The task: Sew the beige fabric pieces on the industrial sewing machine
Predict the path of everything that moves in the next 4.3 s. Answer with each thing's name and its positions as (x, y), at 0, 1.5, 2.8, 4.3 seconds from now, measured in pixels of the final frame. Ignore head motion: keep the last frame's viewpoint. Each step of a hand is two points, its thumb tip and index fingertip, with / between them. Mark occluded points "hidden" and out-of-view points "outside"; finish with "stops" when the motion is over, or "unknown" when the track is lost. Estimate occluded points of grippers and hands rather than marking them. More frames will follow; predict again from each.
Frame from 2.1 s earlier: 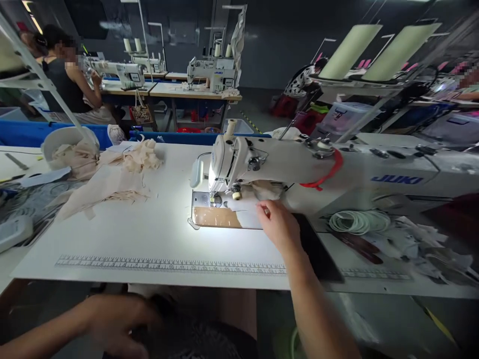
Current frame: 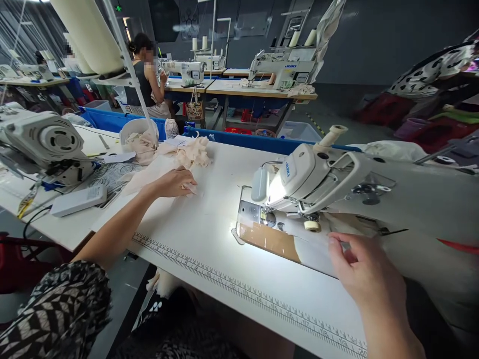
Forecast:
beige mesh fabric piece: hidden (187, 191) (180, 205) (237, 225)
left hand: (189, 190)/(194, 188) (196, 184)/(196, 188) (194, 194)/(195, 198) (257, 224)/(251, 225)
right hand: (331, 241)/(328, 240) (327, 241)/(326, 242) (323, 241)/(323, 242) (264, 241)/(257, 231)

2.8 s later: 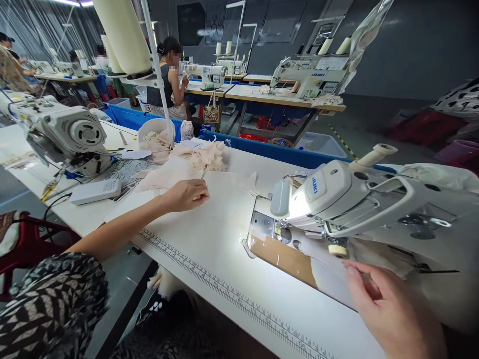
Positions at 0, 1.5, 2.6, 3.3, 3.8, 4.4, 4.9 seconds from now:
white sheer fabric piece: (331, 275) (341, 278) (350, 282) (348, 282) (349, 278) (349, 273) (354, 264)
beige mesh fabric piece: (191, 207) (250, 236) (248, 237) (247, 250) (250, 246) stops
left hand: (207, 198)/(206, 202) (272, 239)/(265, 238) (262, 236)/(260, 238) (264, 256)/(264, 254) (268, 248)/(264, 245) stops
right hand: (347, 269)/(346, 269) (279, 259)/(271, 246) (282, 259)/(273, 243) (278, 257)/(269, 246) (297, 253)/(289, 242) (305, 248)/(295, 243) (310, 239)/(311, 262)

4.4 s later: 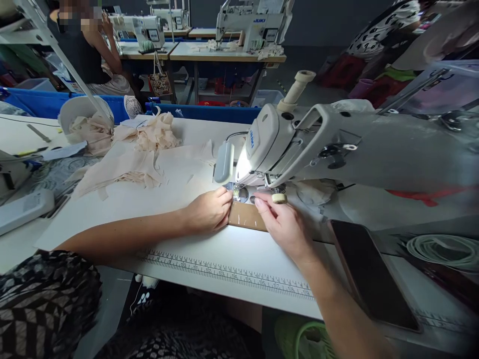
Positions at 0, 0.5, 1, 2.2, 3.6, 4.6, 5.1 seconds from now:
white sheer fabric piece: (290, 209) (292, 201) (292, 202) (235, 227) (229, 215) (276, 211) (277, 212)
beige mesh fabric piece: (216, 213) (216, 211) hidden (181, 215) (144, 195) stops
beige mesh fabric piece: hidden hidden hidden hidden (170, 227) (197, 216) (196, 218)
right hand: (257, 200)/(251, 198) (259, 191)/(263, 211) (259, 197)/(255, 202) (235, 207)/(232, 205) (249, 217)/(235, 215) (254, 211)/(241, 208) (249, 214)/(238, 209)

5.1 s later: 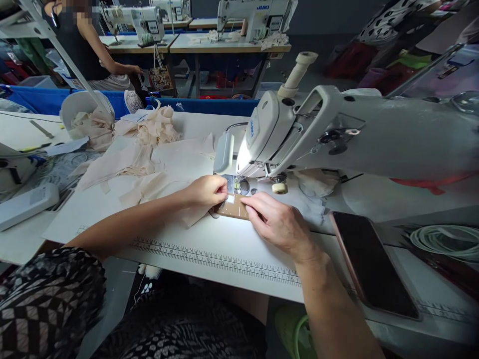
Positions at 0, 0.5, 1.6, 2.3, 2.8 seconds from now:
white sheer fabric piece: (278, 203) (283, 205) (285, 207) (289, 200) (293, 196)
beige mesh fabric piece: (198, 210) (198, 212) (207, 215) (216, 209) (216, 208)
left hand: (223, 195)/(220, 197) (223, 195)/(221, 198) (218, 215)/(224, 207) (232, 207)/(227, 207) (231, 206)/(226, 204)
right hand: (251, 206)/(240, 201) (243, 210)/(232, 205) (244, 210)/(231, 205) (267, 199)/(253, 192) (259, 191)/(252, 192)

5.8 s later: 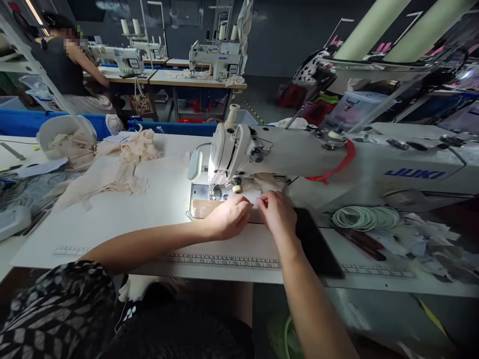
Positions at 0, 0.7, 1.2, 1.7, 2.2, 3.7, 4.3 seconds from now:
white sheer fabric piece: (253, 204) (240, 212) (250, 207) (244, 209) (242, 211) (252, 208) (253, 206)
beige mesh fabric piece: hidden hidden hidden (127, 186) (178, 207) (196, 213) (194, 217)
left hand: (244, 215)/(252, 210) (218, 207)/(213, 212) (150, 186)/(153, 190) (134, 183)/(132, 187) (192, 201)/(187, 204) (206, 205)/(205, 209) (205, 212)/(208, 209)
right hand: (259, 197)/(258, 199) (258, 202)/(257, 201) (263, 196)/(259, 194) (242, 202)/(237, 200) (204, 218)/(204, 211) (213, 214)/(210, 211) (220, 206)/(216, 200)

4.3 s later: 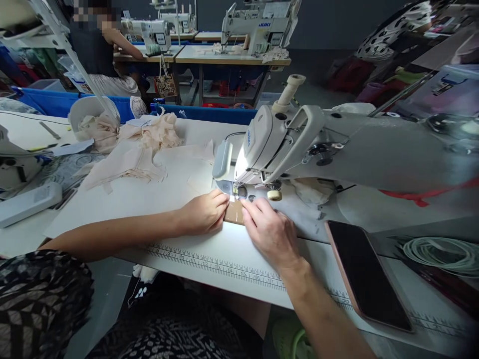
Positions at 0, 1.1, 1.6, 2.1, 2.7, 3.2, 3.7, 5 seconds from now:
white sheer fabric piece: (288, 215) (288, 199) (288, 199) (256, 211) (229, 214) (227, 210) (227, 210) (280, 209)
beige mesh fabric piece: (212, 214) (214, 211) (214, 207) (198, 203) (163, 214) (158, 211) stops
beige mesh fabric piece: hidden hidden hidden hidden hidden (131, 172) (171, 234) (200, 217)
left hand: (225, 213)/(229, 209) (229, 209)/(228, 206) (228, 202)/(233, 199) (214, 195)/(209, 203) (182, 195)/(180, 201) (155, 168)/(158, 172) (176, 196)/(174, 203) (223, 198)/(220, 202)
right hand: (245, 209)/(239, 200) (257, 188)/(262, 209) (256, 191)/(256, 206) (230, 208)/(230, 207) (235, 206)/(233, 209) (248, 204)/(245, 205) (249, 214)/(237, 212) (241, 212)/(232, 203)

